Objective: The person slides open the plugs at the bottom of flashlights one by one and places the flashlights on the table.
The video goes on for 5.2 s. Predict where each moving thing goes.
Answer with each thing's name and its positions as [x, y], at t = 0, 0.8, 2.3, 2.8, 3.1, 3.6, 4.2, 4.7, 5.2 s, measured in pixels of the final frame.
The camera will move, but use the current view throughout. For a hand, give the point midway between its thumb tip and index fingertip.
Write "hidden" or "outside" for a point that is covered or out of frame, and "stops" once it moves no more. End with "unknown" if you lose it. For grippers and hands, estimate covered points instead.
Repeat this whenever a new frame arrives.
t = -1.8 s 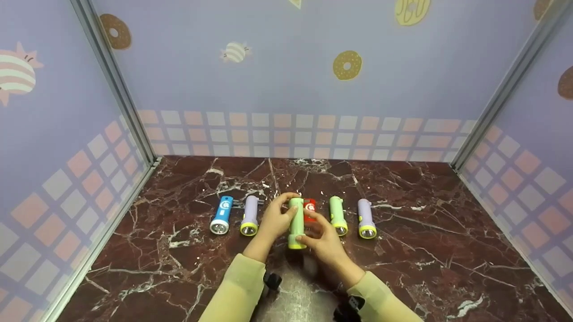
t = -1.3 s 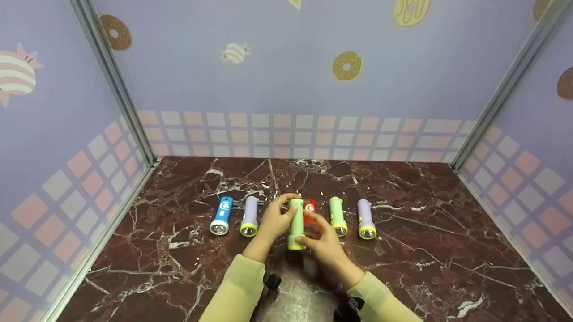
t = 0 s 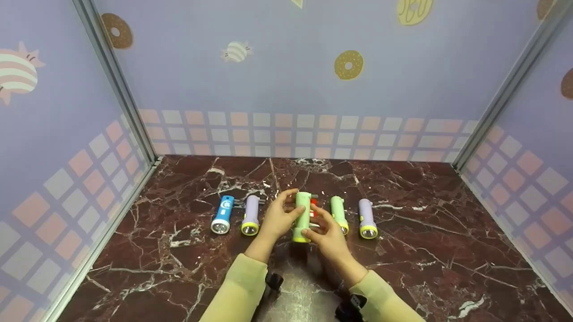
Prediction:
light green flashlight with yellow rim: [302, 217] [302, 215] [295, 214] [286, 211] [282, 209] [277, 211] [275, 214] stops
left hand: [298, 195] [298, 196] [290, 194] [281, 191] [277, 190] [274, 195] [269, 202] stops
right hand: [303, 215] [305, 212] [298, 216] [289, 211] [283, 209] [279, 210] [275, 212] stops

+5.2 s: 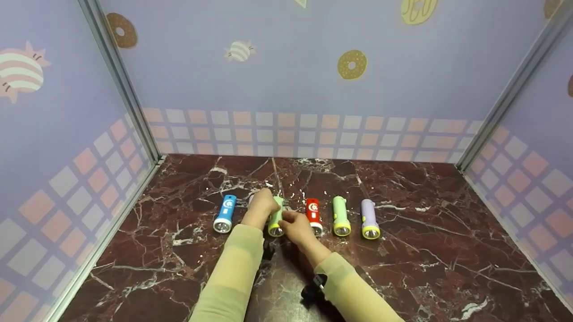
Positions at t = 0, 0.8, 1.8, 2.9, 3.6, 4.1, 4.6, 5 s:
left hand: [271, 202] [270, 201] [274, 190] [305, 199] [307, 206] [304, 202] [304, 195] [302, 192]
right hand: [277, 213] [280, 211] [294, 200] [314, 202] [314, 207] [312, 206] stops

